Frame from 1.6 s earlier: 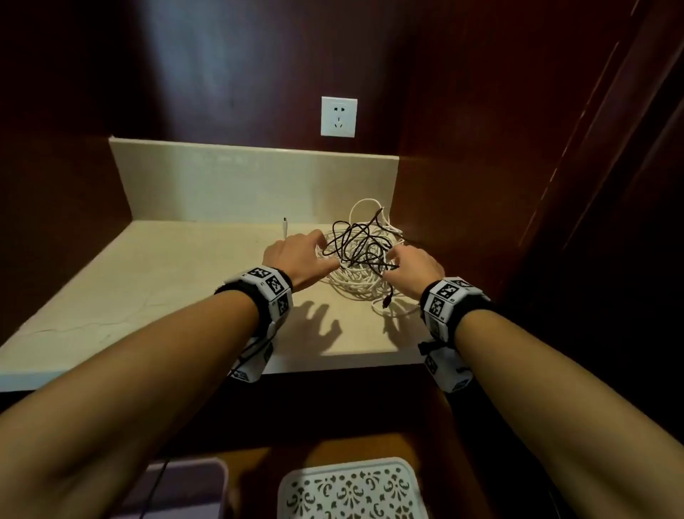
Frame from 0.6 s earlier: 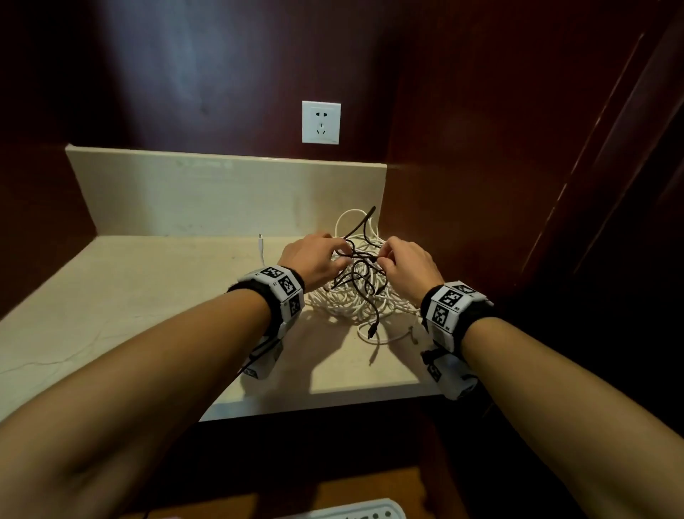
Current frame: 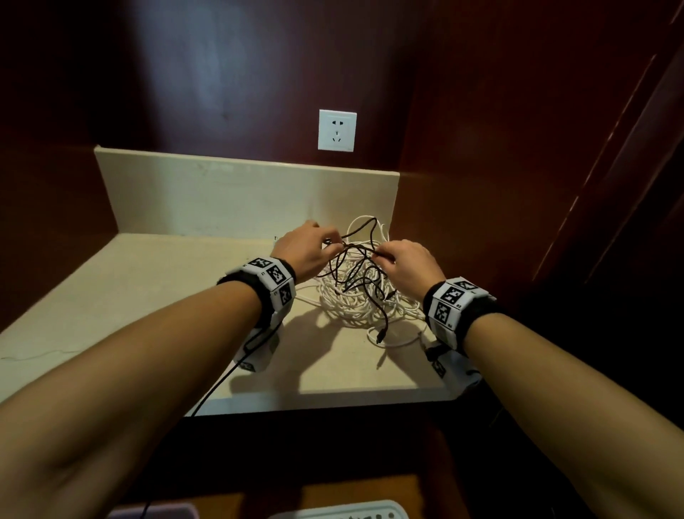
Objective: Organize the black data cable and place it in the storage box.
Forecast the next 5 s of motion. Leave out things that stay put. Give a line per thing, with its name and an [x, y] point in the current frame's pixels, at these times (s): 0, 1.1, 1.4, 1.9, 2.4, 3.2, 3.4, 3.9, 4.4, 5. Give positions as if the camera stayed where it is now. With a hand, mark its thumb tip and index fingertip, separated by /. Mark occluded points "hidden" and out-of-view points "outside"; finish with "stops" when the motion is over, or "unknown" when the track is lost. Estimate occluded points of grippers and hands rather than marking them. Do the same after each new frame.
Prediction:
black data cable: [359, 255] [298, 236] [284, 243] [261, 271] [253, 271] [270, 251] [285, 252] [262, 252] [279, 253] [286, 245]
left hand: [343, 240]/[339, 244] [261, 255]/[271, 256] [271, 252]/[277, 256] [224, 272]/[246, 275] [214, 289]/[224, 294] [260, 258]/[260, 244] [273, 255]/[276, 257] [228, 263]/[233, 266] [258, 250]/[265, 255] [241, 258]/[255, 230]
right hand: [374, 253]/[372, 257] [330, 239]/[324, 244] [301, 238]/[296, 240] [276, 272]/[276, 271] [309, 253]/[297, 229] [289, 239]/[286, 242] [294, 246]/[293, 249] [305, 256]/[300, 260] [299, 251]/[294, 251] [310, 253]/[314, 266]

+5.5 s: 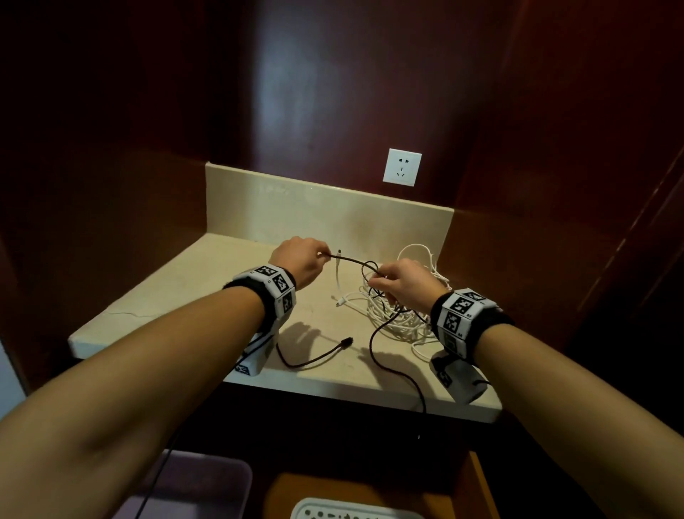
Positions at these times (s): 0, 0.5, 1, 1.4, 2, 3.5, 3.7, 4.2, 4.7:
black data cable: [353, 260] [355, 265] [340, 267] [335, 269] [348, 265] [309, 256] [310, 253] [313, 260] [305, 259]
left hand: [327, 252]/[328, 254] [341, 252]/[346, 248] [320, 256]/[317, 256] [310, 257]/[314, 260] [333, 255]/[334, 260] [302, 260]/[296, 273] [309, 256]/[299, 272] [300, 270]/[300, 278] [298, 253]/[292, 267]
right hand: [368, 279]/[372, 287] [365, 275]/[358, 275] [350, 277]/[346, 280] [350, 291]/[349, 295] [362, 287]/[363, 297] [343, 253]/[352, 240] [318, 271]/[346, 231] [335, 256]/[335, 257] [339, 258]/[340, 273]

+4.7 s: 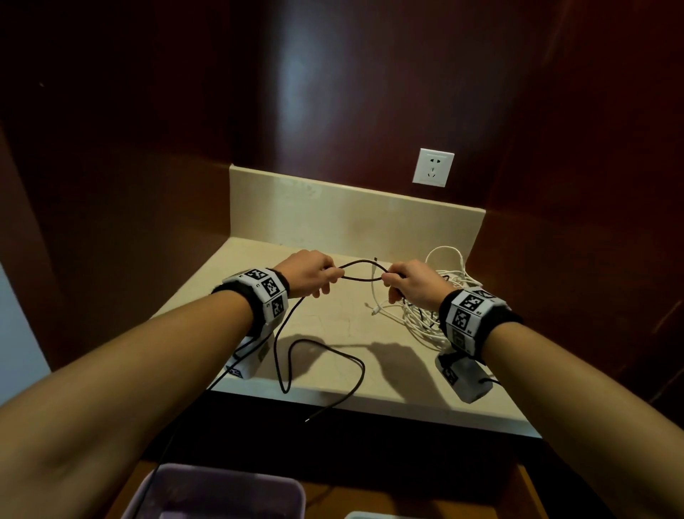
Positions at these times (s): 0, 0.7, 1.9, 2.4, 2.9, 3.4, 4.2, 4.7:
black data cable: [347, 274] [313, 313] [331, 306] [338, 306] [332, 298] [334, 290] [348, 291] [346, 280]
left hand: [341, 268]/[334, 283] [315, 259]/[315, 265] [293, 282]/[310, 280] [322, 320]/[319, 246] [319, 302]/[306, 311] [321, 297]/[314, 297] [323, 287]/[320, 300] [335, 286]/[332, 292]
right hand: [383, 272]/[383, 287] [338, 292]/[337, 298] [342, 276]/[345, 308] [337, 278]/[340, 306] [332, 285]/[349, 312] [342, 284]/[346, 302] [364, 300]/[369, 307] [372, 287]/[368, 283]

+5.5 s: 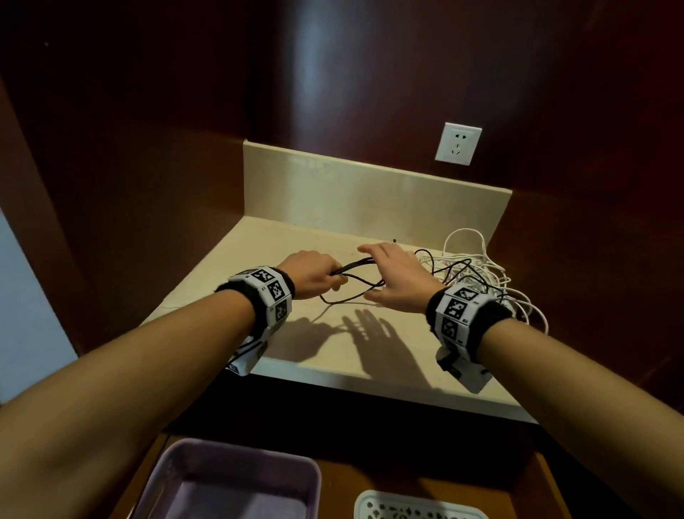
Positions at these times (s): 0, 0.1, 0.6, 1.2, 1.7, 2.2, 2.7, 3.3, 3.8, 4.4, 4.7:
black data cable: [353, 270] [351, 274] [348, 277] [351, 269] [363, 274] [366, 283] [354, 283] [345, 281] [341, 276] [338, 271] [343, 274]
left hand: [346, 274]/[337, 287] [347, 277]/[337, 289] [345, 280]/[336, 289] [351, 277]/[334, 292] [347, 273]/[332, 290] [351, 275]/[334, 288] [346, 272]/[332, 280] [339, 311]/[329, 279] [337, 293]/[325, 300] [339, 284]/[323, 294] [348, 284]/[326, 294]
right hand: [366, 291]/[359, 247] [361, 290]/[359, 256] [349, 300]/[351, 283] [377, 272]/[370, 283] [369, 278]/[378, 291] [356, 290]/[369, 282] [356, 282]/[356, 288] [348, 277]/[348, 287] [348, 275]/[350, 287] [342, 261]/[346, 270] [344, 243]/[353, 281]

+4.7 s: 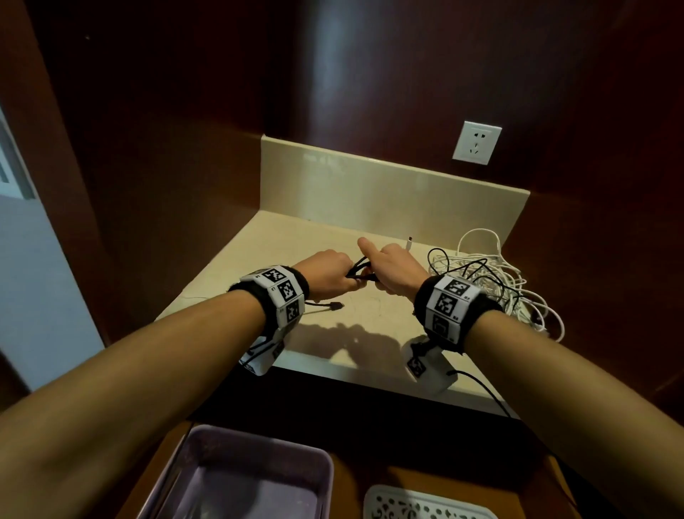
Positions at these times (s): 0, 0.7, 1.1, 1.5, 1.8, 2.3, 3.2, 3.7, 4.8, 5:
black data cable: [360, 270] [366, 278] [366, 269] [360, 273] [358, 274] [355, 270] [324, 235] [349, 268] [358, 276] [358, 257]
left hand: [364, 280]/[342, 289] [375, 289]/[360, 293] [366, 272]/[352, 292] [362, 275]/[348, 295] [365, 275]/[358, 293] [353, 275]/[343, 294] [321, 243]/[319, 261] [340, 272]/[329, 290] [358, 264]/[325, 280] [356, 243]/[333, 270]
right hand: [362, 239]/[370, 277] [379, 263]/[387, 282] [373, 253]/[379, 276] [353, 244]/[368, 277] [353, 243]/[370, 281] [354, 235]/[365, 273] [331, 294]/[338, 304] [355, 252]/[358, 260] [361, 263]/[360, 266] [361, 266]/[351, 271]

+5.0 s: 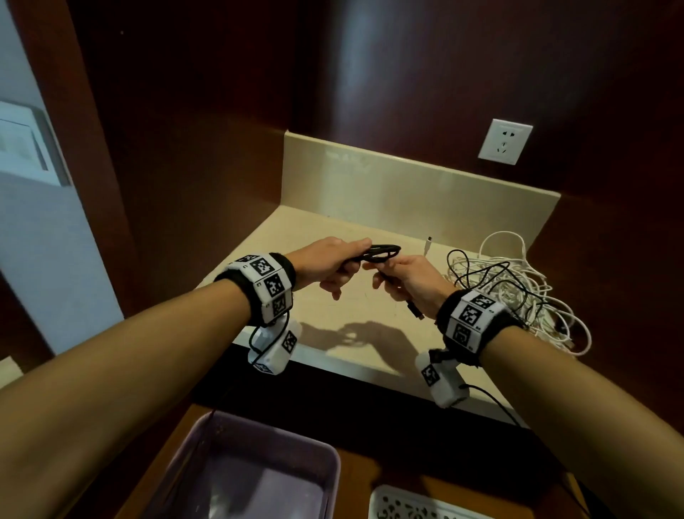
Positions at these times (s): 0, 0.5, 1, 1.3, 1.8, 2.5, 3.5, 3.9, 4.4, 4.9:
black data cable: [375, 255] [361, 262] [369, 273] [363, 275] [371, 270] [366, 256] [361, 283] stops
left hand: [373, 240]/[348, 266] [355, 247]/[336, 274] [362, 270]/[335, 290] [365, 283]/[330, 287] [363, 276]/[353, 275] [361, 257]/[353, 267] [351, 287]/[342, 281] [351, 285]/[343, 280] [354, 280]/[343, 284] [354, 279]/[355, 270]
right hand: [378, 264]/[367, 269] [366, 277]/[363, 288] [374, 258]/[369, 265] [375, 261]/[371, 261] [381, 257]/[384, 250] [371, 269]/[361, 276] [377, 285]/[364, 282] [376, 285]/[358, 278] [369, 278]/[355, 276] [367, 286]/[354, 281]

